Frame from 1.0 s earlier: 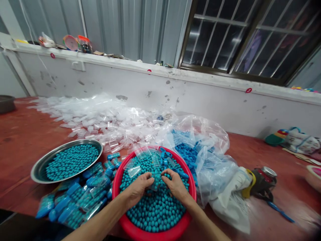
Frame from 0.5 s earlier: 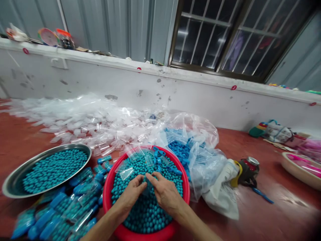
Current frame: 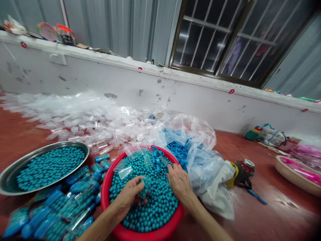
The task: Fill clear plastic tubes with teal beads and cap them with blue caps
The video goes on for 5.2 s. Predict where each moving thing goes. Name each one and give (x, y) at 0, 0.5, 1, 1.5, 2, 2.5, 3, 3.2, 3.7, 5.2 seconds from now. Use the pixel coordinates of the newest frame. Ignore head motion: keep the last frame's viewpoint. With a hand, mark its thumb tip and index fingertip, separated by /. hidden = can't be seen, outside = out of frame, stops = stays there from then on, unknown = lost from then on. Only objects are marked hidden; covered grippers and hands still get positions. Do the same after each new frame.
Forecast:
left hand: (148, 181)/(147, 182) (149, 184)/(147, 184) (148, 183)/(147, 183) (149, 187)/(149, 178) (147, 184)/(146, 179) (150, 184)/(150, 176) (154, 186)/(154, 181) (153, 187)/(154, 181) (91, 182)/(91, 169) (150, 179)/(151, 179)
right hand: (170, 173)/(167, 173) (156, 181)/(149, 175) (159, 183)/(153, 177) (153, 183)/(146, 186) (151, 187)/(147, 189) (142, 204)/(145, 173) (139, 213)/(144, 174) (140, 213)/(144, 176) (147, 172)/(147, 158) (156, 176)/(154, 178)

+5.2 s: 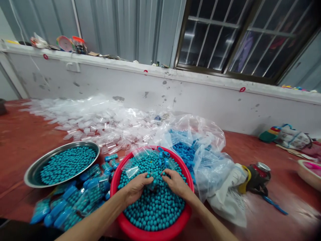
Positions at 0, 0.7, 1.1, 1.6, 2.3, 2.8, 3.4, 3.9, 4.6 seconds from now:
clear plastic tube: (153, 181) (147, 188) (148, 186) (153, 186) (152, 187) (154, 190) (153, 188) (145, 187) hidden
blue cap: hidden (163, 166) (155, 179) (155, 177) (154, 179) (156, 182) (153, 181) (148, 179) hidden
left hand: (156, 178)/(157, 179) (154, 179)/(150, 183) (152, 179)/(150, 179) (157, 181)/(156, 174) (157, 180)/(155, 175) (160, 184)/(158, 180) (161, 183)/(161, 177) (148, 181)/(149, 174) (133, 174)/(140, 169)
right hand: (162, 176)/(160, 178) (164, 170)/(161, 163) (158, 180)/(150, 175) (159, 176)/(152, 174) (159, 181)/(155, 188) (162, 176)/(160, 172) (148, 208)/(152, 172) (149, 203)/(154, 167) (160, 184)/(157, 176)

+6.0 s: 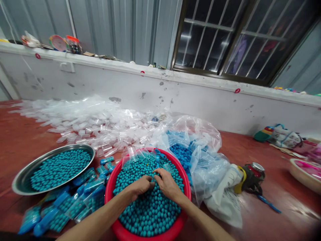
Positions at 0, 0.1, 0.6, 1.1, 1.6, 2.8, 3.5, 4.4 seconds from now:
clear plastic tube: (151, 181) (151, 181) (147, 185) (146, 184) (146, 187) (145, 189) (146, 189) (146, 197)
blue cap: hidden hidden hidden hidden hidden (163, 159) (154, 177) (150, 186)
left hand: (155, 185)/(154, 187) (156, 183)/(153, 185) (151, 177)/(153, 183) (151, 178)/(150, 180) (151, 181)/(149, 185) (150, 181)/(148, 186) (151, 182)/(149, 185) (149, 193)/(150, 183)
right hand: (156, 175)/(152, 173) (155, 174)/(151, 172) (168, 169)/(162, 166) (162, 176)/(163, 178) (154, 175)/(151, 172) (162, 163)/(164, 164) (155, 182)/(151, 175) (155, 190)/(149, 186)

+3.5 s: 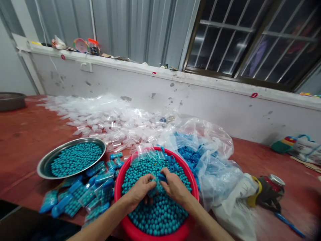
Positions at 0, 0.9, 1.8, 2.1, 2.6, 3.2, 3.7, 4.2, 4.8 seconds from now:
clear plastic tube: (154, 187) (154, 195) (155, 198) (155, 198) (156, 198) (158, 200) (158, 197) (159, 199) (160, 201)
blue cap: (162, 177) (158, 185) (159, 187) (159, 188) (160, 189) (161, 192) (163, 189) (163, 193) (164, 194)
left hand: (159, 181)/(156, 183) (158, 191)/(158, 182) (161, 196)/(160, 183) (162, 196)/(160, 182) (162, 199)/(160, 183) (162, 210)/(162, 186) (161, 206)/(160, 182) (160, 209)/(162, 184) (162, 211)/(163, 185)
right hand: (163, 182)/(159, 174) (163, 190)/(157, 184) (166, 191)/(159, 187) (165, 190)/(158, 186) (165, 192)/(159, 188) (168, 196)/(161, 193) (168, 193)/(162, 188) (168, 198)/(162, 199) (169, 199)/(162, 194)

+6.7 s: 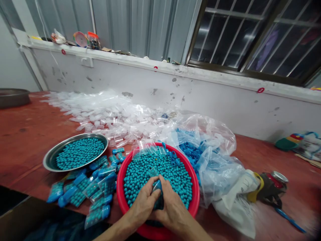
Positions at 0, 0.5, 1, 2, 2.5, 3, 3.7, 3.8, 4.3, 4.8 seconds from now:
clear plastic tube: (153, 173) (153, 173) (154, 173) (153, 176) (152, 178) (153, 176) (152, 177) (150, 178) (152, 182) (152, 183)
left hand: (162, 190)/(164, 178) (158, 186)/(161, 180) (105, 181)/(107, 171) (160, 179)/(158, 177) (159, 174)/(159, 170) (158, 174)/(158, 174) (157, 172)/(156, 172) (156, 172)/(155, 172) (159, 177)/(157, 168) (158, 177)/(157, 172)
right hand: (150, 215)/(158, 177) (147, 213)/(153, 177) (157, 180)/(156, 169) (163, 170)/(163, 172) (174, 157)/(174, 157) (167, 166)/(166, 165) (165, 173)/(160, 172) (167, 175)/(161, 174) (162, 175)/(156, 178) (165, 174)/(162, 162)

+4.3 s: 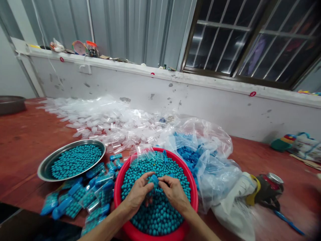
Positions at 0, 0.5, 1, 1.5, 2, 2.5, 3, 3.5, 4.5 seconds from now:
blue cap: (154, 180) (154, 182) (154, 180) (146, 180) hidden hidden hidden hidden hidden
left hand: (157, 183)/(155, 174) (156, 183)/(155, 177) (158, 184)/(159, 174) (147, 183)/(150, 176) (103, 199)/(110, 187) (95, 219)/(110, 208) (77, 231)/(90, 222) (130, 175)/(135, 162) (157, 186)/(159, 183)
right hand: (160, 181)/(154, 184) (163, 180)/(160, 168) (148, 205)/(154, 174) (144, 207)/(149, 174) (150, 214)/(144, 198) (155, 201)/(153, 197) (134, 171)/(131, 159) (140, 165)/(139, 162) (162, 179)/(159, 179)

